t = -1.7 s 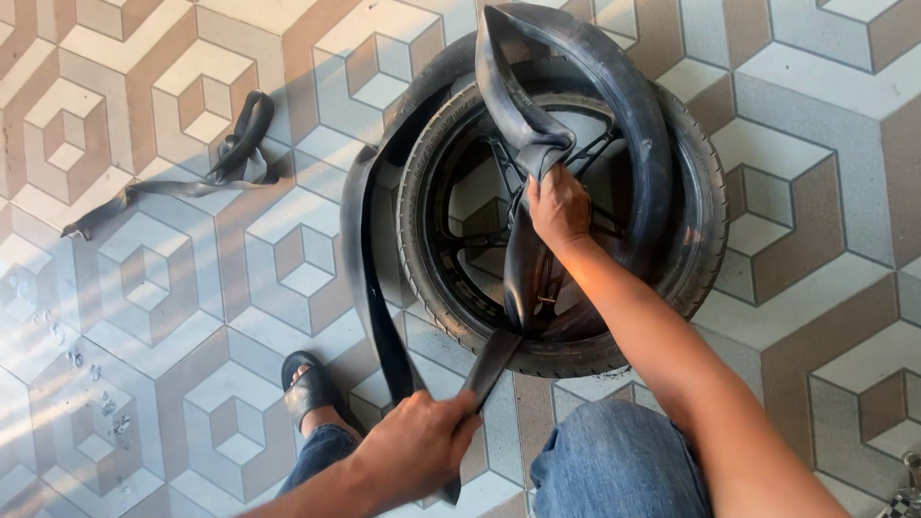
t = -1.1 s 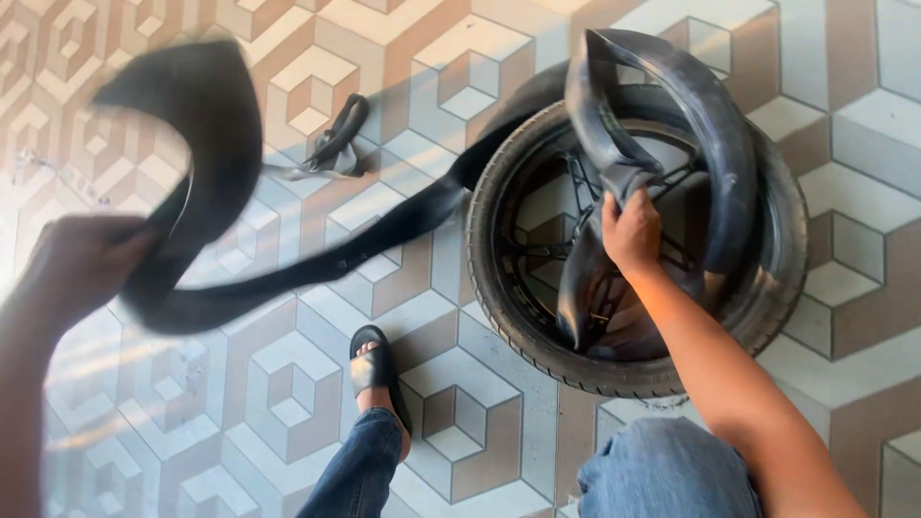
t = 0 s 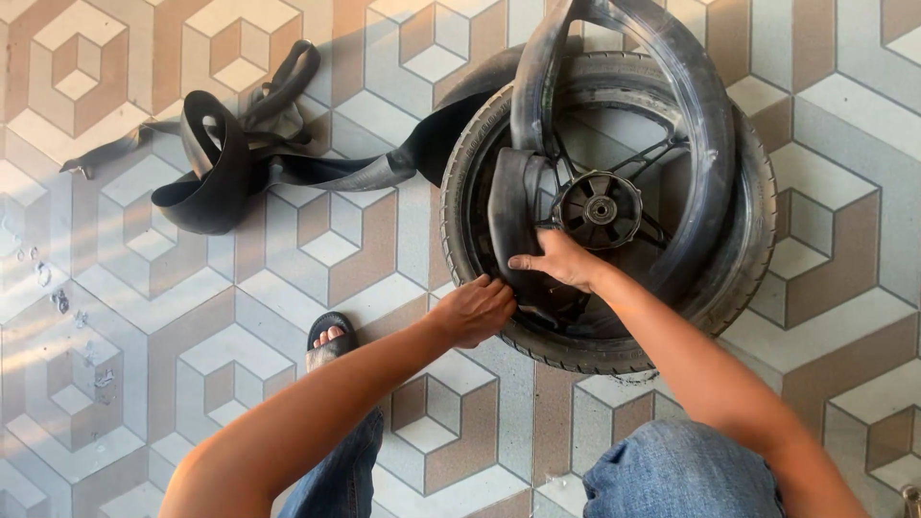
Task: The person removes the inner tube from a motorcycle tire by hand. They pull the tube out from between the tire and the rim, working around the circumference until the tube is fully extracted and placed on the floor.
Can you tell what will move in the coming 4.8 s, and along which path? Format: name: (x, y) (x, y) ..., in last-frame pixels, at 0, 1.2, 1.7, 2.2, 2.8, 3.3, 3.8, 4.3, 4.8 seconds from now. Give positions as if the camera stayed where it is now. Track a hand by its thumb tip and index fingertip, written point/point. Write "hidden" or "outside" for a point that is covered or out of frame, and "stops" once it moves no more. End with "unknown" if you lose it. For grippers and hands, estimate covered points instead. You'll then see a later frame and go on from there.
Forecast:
motorcycle wheel with tire: (607, 213) (593, 223) (584, 223) (586, 220) (588, 228) (585, 228) (579, 233) (579, 236) (579, 242)
gray-black inner tube: (694, 89) (694, 124) (682, 131) (670, 116) (669, 123) (678, 129) (670, 139) (671, 143) (668, 156)
left hand: (483, 320)/(498, 304) (478, 330)/(508, 316) (476, 334)/(513, 314) (487, 339)/(514, 325) (491, 356)/(507, 342) (489, 361)/(508, 346) (517, 396)/(523, 358) (518, 391)/(525, 367) (515, 386)/(528, 372)
right hand: (508, 264)/(514, 250) (593, 342)/(569, 318) (603, 343)/(586, 350) (482, 233)/(512, 234) (483, 284)/(491, 271) (563, 349)/(580, 366) (551, 343)/(576, 355) (547, 355)/(570, 352) (552, 366)/(559, 348)

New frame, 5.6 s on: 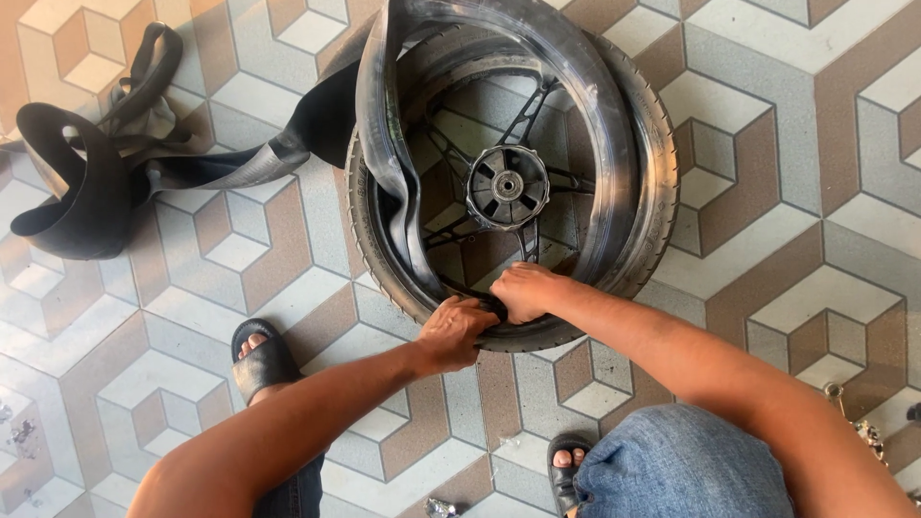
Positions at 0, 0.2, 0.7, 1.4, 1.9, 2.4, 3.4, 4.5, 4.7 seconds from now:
gray-black inner tube: (591, 81) (588, 78) (585, 77) (588, 53) (599, 53) (588, 41) (591, 34) (605, 37) (605, 37)
left hand: (473, 348)/(483, 335) (474, 345)/(486, 333) (444, 343)/(456, 326) (401, 323)/(436, 318) (423, 330)/(442, 309) (432, 334)/(456, 307) (479, 335)/(469, 305) (477, 328)/(480, 302) (463, 265)/(461, 248)
right hand: (514, 317)/(520, 305) (515, 313)/(516, 303) (494, 319)/(498, 308) (463, 310)/(474, 296) (484, 315)/(493, 298) (486, 313)/(498, 295) (493, 302)/(503, 297) (502, 242)/(496, 238) (501, 242)/(501, 239)

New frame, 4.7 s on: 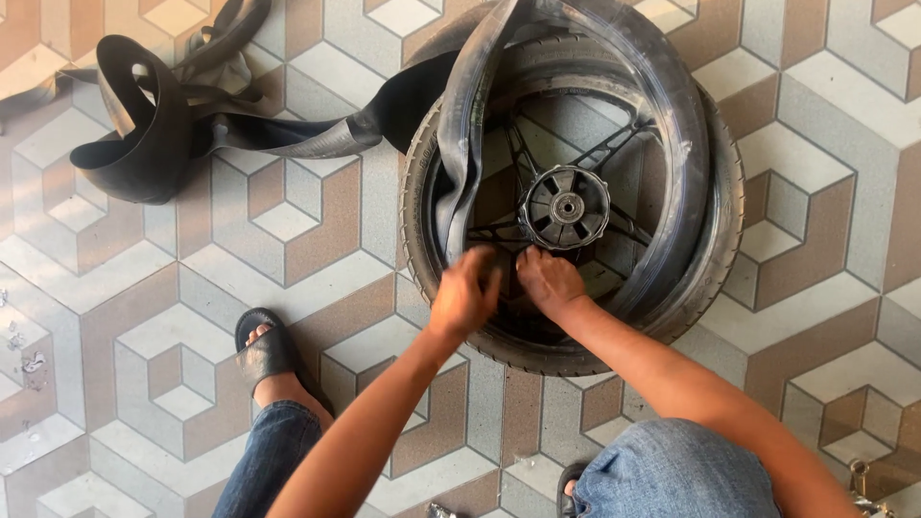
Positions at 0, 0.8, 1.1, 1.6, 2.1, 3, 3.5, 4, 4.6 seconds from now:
gray-black inner tube: (673, 94) (667, 95) (669, 98) (666, 96) (661, 97) (668, 102) (670, 107) (675, 114) (672, 120)
left hand: (498, 277)/(499, 261) (498, 268)/(495, 259) (498, 269)/(493, 262) (496, 267)/(490, 264) (498, 295)/(491, 291) (509, 317)/(504, 295) (513, 324)/(506, 292) (521, 320)/(518, 300) (530, 324)/(542, 303)
right hand: (530, 265)/(530, 262) (519, 311)/(526, 314) (519, 311)/(526, 315) (523, 311)/(521, 304) (519, 306)/(513, 290) (530, 301)/(518, 286) (532, 303)/(517, 287) (606, 286)/(596, 278) (659, 293)/(647, 287)

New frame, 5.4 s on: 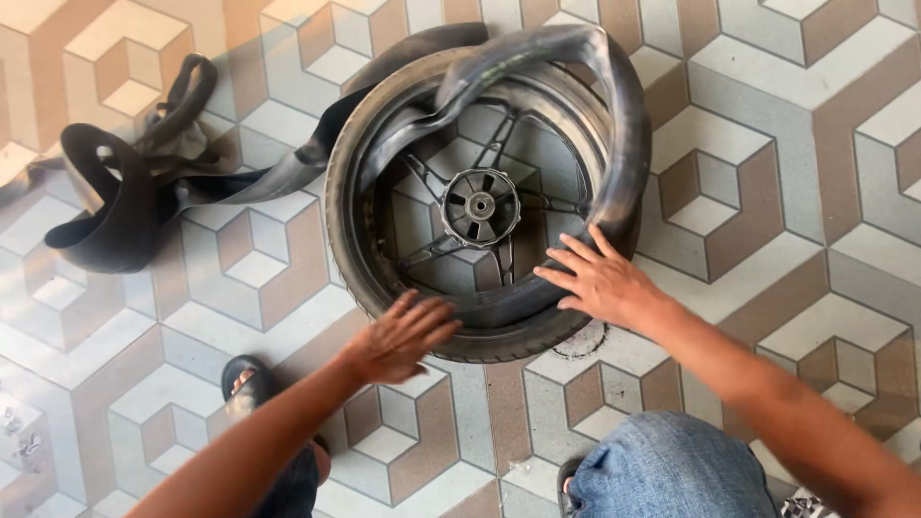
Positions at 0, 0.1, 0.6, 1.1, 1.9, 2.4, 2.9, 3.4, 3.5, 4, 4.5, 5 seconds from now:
motorcycle wheel with tire: (484, 206) (481, 206) (484, 204) (480, 204) (486, 215) (489, 217) (493, 221) (501, 229) (491, 232) (500, 236) (498, 247) (491, 232)
gray-black inner tube: (629, 144) (630, 147) (624, 149) (626, 158) (618, 165) (617, 165) (622, 175) (663, 244) (649, 272) (627, 331) (642, 314) (632, 291)
left hand: (421, 364)/(449, 322) (452, 366)/(473, 329) (462, 356)/(476, 328) (463, 368)/(468, 325) (421, 361)/(455, 312) (431, 362)/(455, 337) (418, 372)/(450, 342) (368, 320)/(394, 304) (362, 288)/(380, 269) (441, 396)/(451, 364) (445, 388)/(455, 358) (445, 362)/(451, 352)
right hand: (557, 304)/(542, 270) (552, 301)/(533, 272) (526, 277)/(512, 275) (499, 311)/(502, 305) (494, 332)/(496, 320) (492, 383)/(494, 342) (493, 390)/(492, 349) (451, 332)/(458, 296) (512, 352)/(507, 306) (619, 387)/(588, 354) (570, 356)/(567, 347) (487, 339)/(496, 319)

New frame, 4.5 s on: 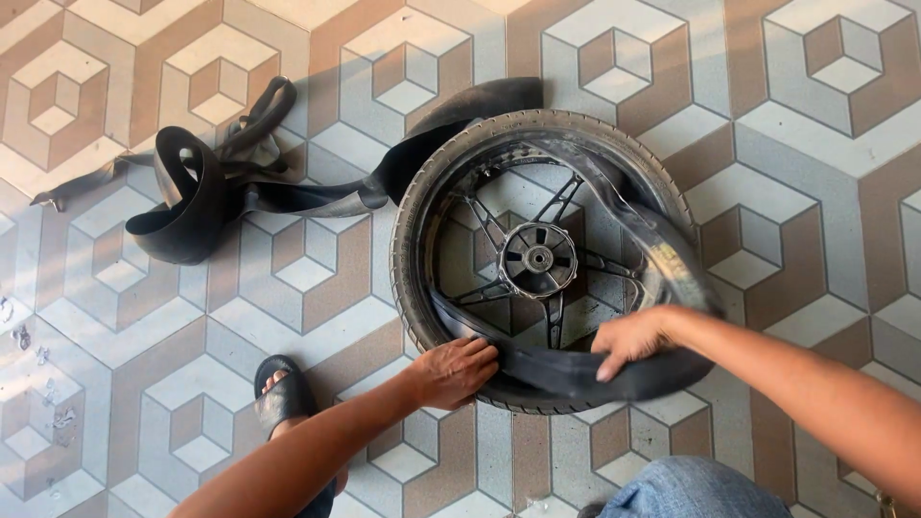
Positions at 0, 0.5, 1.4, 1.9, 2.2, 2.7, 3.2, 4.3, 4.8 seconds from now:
motorcycle wheel with tire: (543, 260) (537, 246) (544, 252) (548, 257) (553, 256) (549, 260) (567, 250) (566, 261) (555, 251)
gray-black inner tube: (684, 345) (675, 321) (680, 314) (680, 317) (686, 314) (682, 310) (673, 327) (666, 328) (663, 312)
left hand: (473, 395)/(486, 366) (475, 369)/(483, 359) (449, 389)/(495, 338) (453, 382)/(475, 358) (457, 387)/(480, 358) (431, 367)/(452, 350) (415, 265)/(447, 247) (526, 416)/(528, 379) (513, 406)/(521, 372)
right hand: (604, 379)/(601, 370) (519, 351)/(529, 334) (524, 362)/(520, 332) (520, 406)/(514, 375) (527, 430)/(523, 379) (529, 435)/(526, 378) (489, 375)/(491, 330) (575, 368)/(583, 334) (548, 352)/(547, 355)

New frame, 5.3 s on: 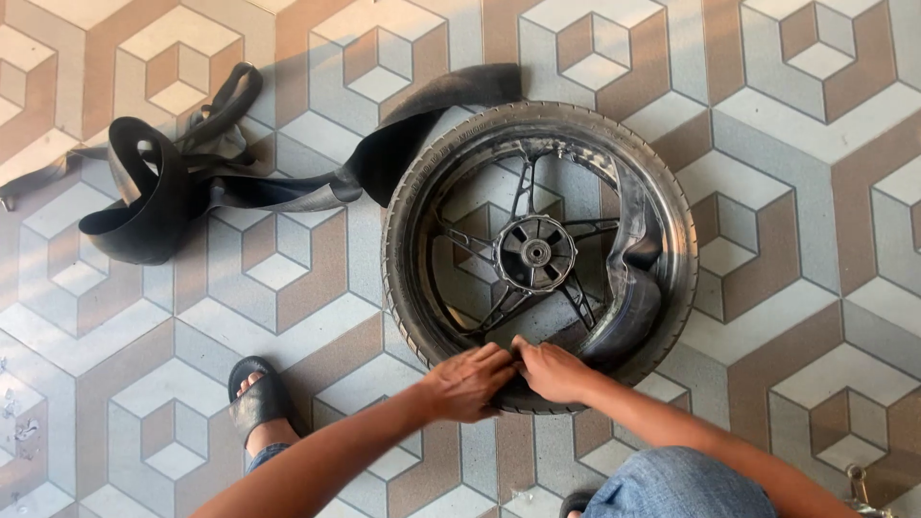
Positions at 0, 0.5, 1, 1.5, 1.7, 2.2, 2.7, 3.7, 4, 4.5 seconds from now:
motorcycle wheel with tire: (538, 255) (535, 259) (541, 259) (533, 260) (536, 256) (514, 250) stops
gray-black inner tube: (629, 309) (621, 305) (627, 303) (620, 307) (612, 320) (502, 346) (500, 336) (541, 352) (551, 359) (533, 366)
left hand: (492, 412)/(508, 371) (441, 385)/(468, 364) (442, 386)/(462, 366) (409, 369)/(437, 345) (395, 326)/(426, 316) (442, 318)/(451, 320) (498, 411)/(499, 379) (489, 411)/(493, 379) stops
right hand: (523, 376)/(523, 353) (517, 424)/(511, 388) (509, 425)/(513, 380) (504, 422)/(505, 375) (469, 398)/(477, 357) (523, 368)/(520, 325) (548, 347)/(547, 336) (572, 359)/(554, 342) (576, 360)/(546, 357) (555, 369)/(530, 371)

